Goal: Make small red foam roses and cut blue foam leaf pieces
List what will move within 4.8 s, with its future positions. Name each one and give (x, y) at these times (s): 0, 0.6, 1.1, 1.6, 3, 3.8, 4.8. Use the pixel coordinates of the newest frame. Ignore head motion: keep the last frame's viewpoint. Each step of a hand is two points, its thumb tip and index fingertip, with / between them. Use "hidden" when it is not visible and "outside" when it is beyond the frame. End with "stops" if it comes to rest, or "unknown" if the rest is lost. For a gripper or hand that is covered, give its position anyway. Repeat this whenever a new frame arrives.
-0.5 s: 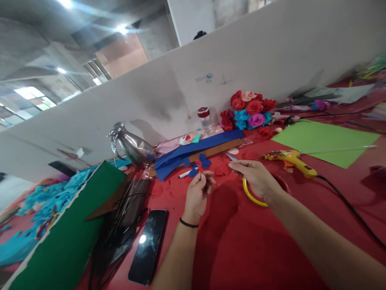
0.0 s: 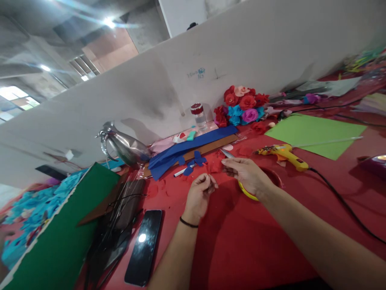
right hand: (222, 162)/(221, 165) (218, 166)/(217, 168) (218, 165)/(217, 168) (218, 167)/(217, 170) (218, 168)/(216, 168) (211, 179)/(212, 178) (211, 181)/(213, 177)

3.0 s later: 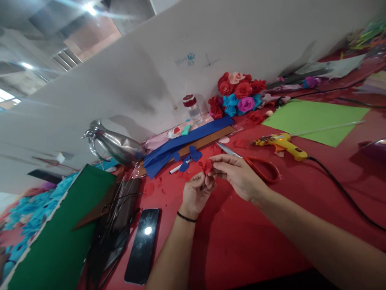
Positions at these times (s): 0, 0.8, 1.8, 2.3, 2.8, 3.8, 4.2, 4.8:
right hand: (211, 164)/(210, 164) (204, 176)/(206, 175) (205, 178)/(207, 174) (206, 177)/(208, 174) (209, 175)/(210, 171) (209, 171)/(211, 166) (210, 171)/(212, 169) (208, 172)/(211, 170)

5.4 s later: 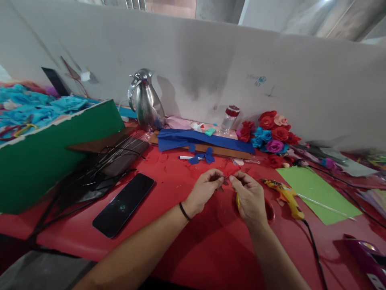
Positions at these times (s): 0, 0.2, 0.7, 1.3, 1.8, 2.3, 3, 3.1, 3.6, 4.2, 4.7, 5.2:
small red foam rose on a stem: (227, 176) (227, 173) (231, 172) (234, 176) (229, 174) (231, 175) (234, 175) (235, 175) (238, 177) stops
right hand: (230, 177)/(231, 177) (229, 176)/(232, 177) (229, 178)/(231, 177) (233, 179)/(235, 178) (230, 179)/(232, 177) (229, 178)/(234, 178) (232, 180)/(235, 177) (233, 181)/(236, 177) (234, 180)/(238, 176) (236, 181)/(238, 179) stops

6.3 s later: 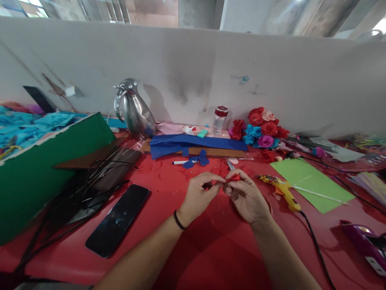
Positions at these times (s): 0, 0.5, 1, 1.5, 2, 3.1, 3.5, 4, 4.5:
small red foam rose on a stem: (233, 180) (233, 179) (226, 173) (228, 174) (229, 177) (221, 187) (227, 182) (229, 177) (220, 171)
left hand: (219, 185)/(225, 185) (219, 185)/(224, 185) (223, 182)/(220, 181) (224, 184)/(219, 183) (227, 189)/(221, 188) (224, 192)/(218, 187) (223, 184)/(217, 183) (224, 184)/(219, 183) (218, 177)/(213, 175)
right hand: (229, 184)/(231, 179) (230, 184)/(232, 178) (223, 183)/(225, 178) (223, 182)/(222, 184) (224, 187)/(224, 186) (216, 190)/(217, 191) (219, 186)/(223, 181) (219, 185)/(221, 183) (221, 179)/(220, 176)

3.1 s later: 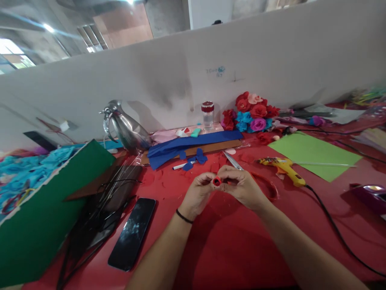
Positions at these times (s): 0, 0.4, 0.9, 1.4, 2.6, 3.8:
small red foam rose on a stem: (217, 182) (222, 175) (222, 170) (214, 166) (208, 169) (209, 173)
left hand: (220, 186)/(215, 182) (218, 178)/(214, 178) (219, 179)/(215, 178) (212, 173)/(208, 172) (213, 174)/(213, 178) (214, 179)/(214, 182)
right hand: (212, 186)/(214, 186) (214, 181)/(218, 175) (214, 180)/(217, 178) (215, 174)/(216, 171) (211, 178)/(214, 183) (211, 181)/(212, 183)

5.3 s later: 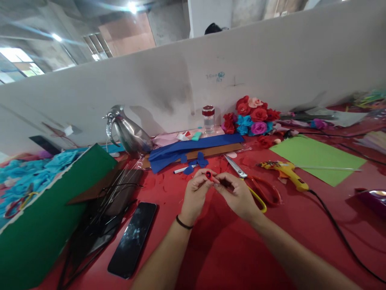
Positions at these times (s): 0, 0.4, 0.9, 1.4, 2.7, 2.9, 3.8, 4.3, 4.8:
small red foam rose on a stem: (209, 175) (221, 186) (227, 190) (224, 184) (222, 178) (221, 178) (220, 180) (219, 181) (223, 184)
right hand: (213, 183)/(213, 185) (229, 177)/(227, 183) (231, 187)/(232, 193) (229, 185)/(229, 188) (227, 178)/(227, 180) (227, 180)/(226, 181) (226, 181)/(225, 184) (226, 178)/(226, 181) (229, 171)/(221, 180)

